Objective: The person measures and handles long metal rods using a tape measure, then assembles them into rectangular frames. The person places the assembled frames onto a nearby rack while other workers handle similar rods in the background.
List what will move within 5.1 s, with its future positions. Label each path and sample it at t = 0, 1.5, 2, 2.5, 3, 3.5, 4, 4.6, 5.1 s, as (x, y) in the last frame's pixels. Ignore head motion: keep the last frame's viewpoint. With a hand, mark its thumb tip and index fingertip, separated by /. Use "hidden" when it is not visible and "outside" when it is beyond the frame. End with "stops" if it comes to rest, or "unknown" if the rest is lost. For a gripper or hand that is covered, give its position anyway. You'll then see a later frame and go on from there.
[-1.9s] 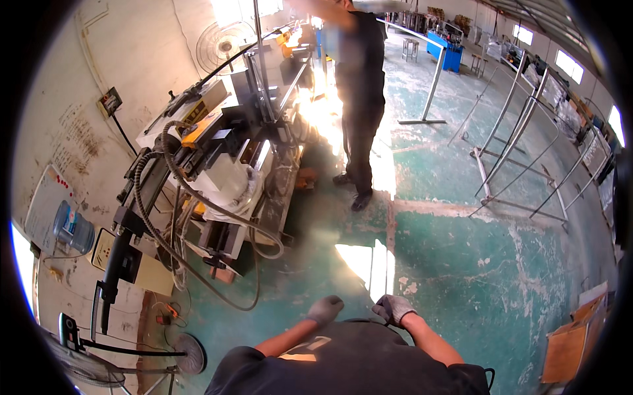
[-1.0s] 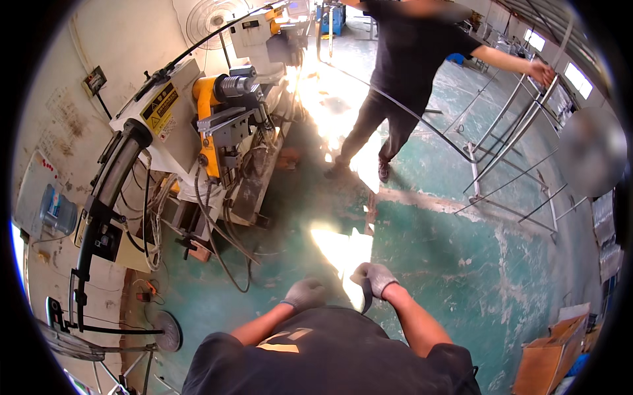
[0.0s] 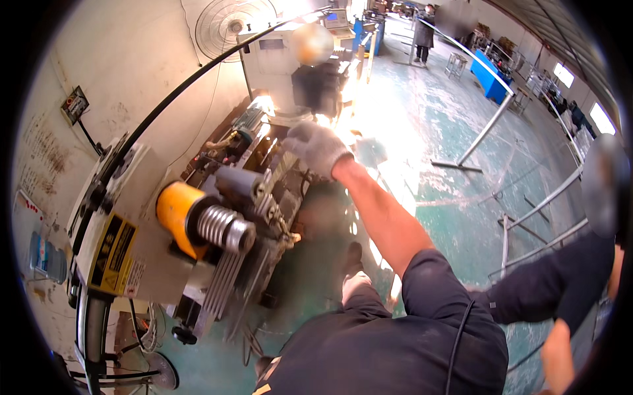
green and black tape measure: hidden hidden (287, 195) outside outside outside outside outside outside
left hand: (276, 358)/(275, 362) (362, 249)/(362, 252) (366, 321)/(361, 317) outside outside outside unknown

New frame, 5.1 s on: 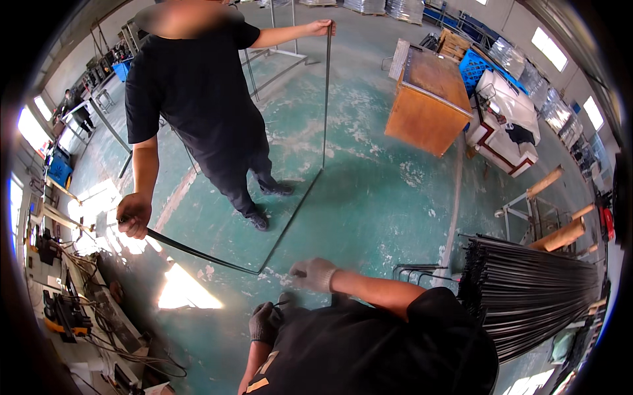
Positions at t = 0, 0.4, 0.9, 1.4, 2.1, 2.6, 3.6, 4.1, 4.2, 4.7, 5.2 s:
green and black tape measure: (274, 315) (233, 302) (173, 274) hidden hidden hidden hidden hidden hidden hidden hidden
U-shaped bent black metal rod: (293, 219) (293, 219) (293, 219) (294, 209) (297, 202) (297, 210) (221, 350) (279, 376) (281, 379) (280, 386) (263, 370)
left hand: (267, 303)/(271, 305) (271, 276)/(289, 272) (181, 256)/(181, 260) (165, 244)/(166, 249) (163, 267)/(159, 274) (176, 302)/(172, 306) (301, 364)/(293, 365) outside outside outside outside
right hand: (295, 281)/(294, 272) (294, 299)/(285, 277) (293, 234)/(292, 222) (330, 106)/(334, 102) (323, 50)/(327, 52) (360, 58)/(360, 63) outside (185, 394)/(176, 383) (157, 373)/(142, 356) (115, 349)/(107, 334) (127, 313)/(130, 307)

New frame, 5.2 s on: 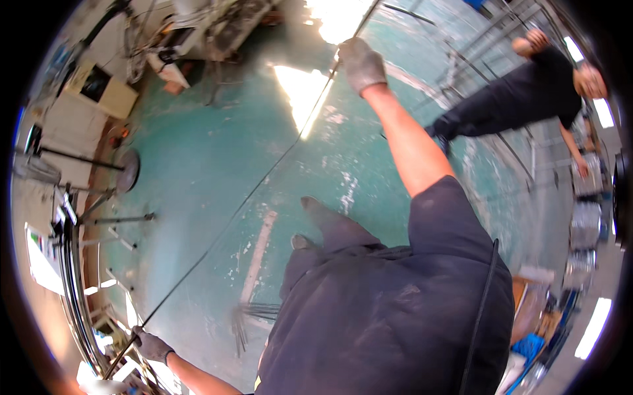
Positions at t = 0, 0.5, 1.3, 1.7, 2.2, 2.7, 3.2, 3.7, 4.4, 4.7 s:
U-shaped bent black metal rod: (252, 196) (383, 179) (455, 195) (463, 190) (465, 197) (464, 199) (460, 197) (444, 195) (460, 190) (440, 193)
left hand: (134, 327)/(136, 328) (146, 161)/(144, 161) (405, 63)/(396, 60) (404, 66)/(391, 61) (412, 69)/(400, 65) (401, 72)/(386, 67) (398, 74)/(382, 73) (393, 84)/(383, 86) (396, 97)/(388, 99) (386, 126)/(379, 123)
right hand: (341, 45)/(343, 48) (536, 183)/(530, 185) (554, 222)/(550, 225) (552, 211)/(548, 213) (550, 212)/(547, 214) (550, 213)/(547, 216) (550, 215)/(546, 218) (540, 216)/(539, 220) (522, 226)/(523, 234) (474, 247)/(473, 252)

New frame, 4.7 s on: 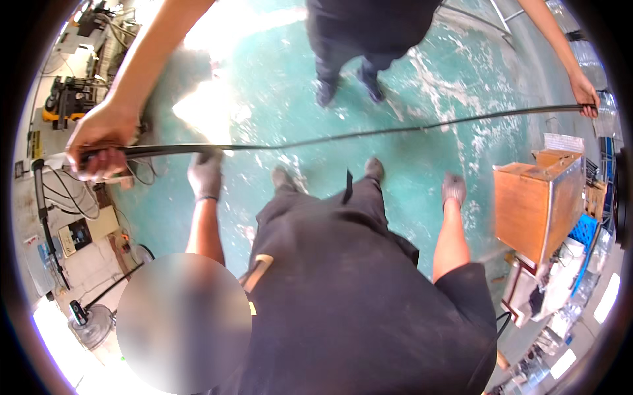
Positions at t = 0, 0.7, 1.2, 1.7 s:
green and black tape measure: hidden hidden (318, 169) (465, 116)
U-shaped bent black metal rod: (351, 135) (351, 135) (351, 135) (344, 155)
left hand: (219, 151)/(215, 150) (244, 168)/(264, 175) (251, 171)/(257, 165) (184, 114)/(185, 106)
right hand: (446, 176)/(451, 180) (292, 207)/(300, 178) (300, 186)/(330, 153) (469, 122)/(466, 102)

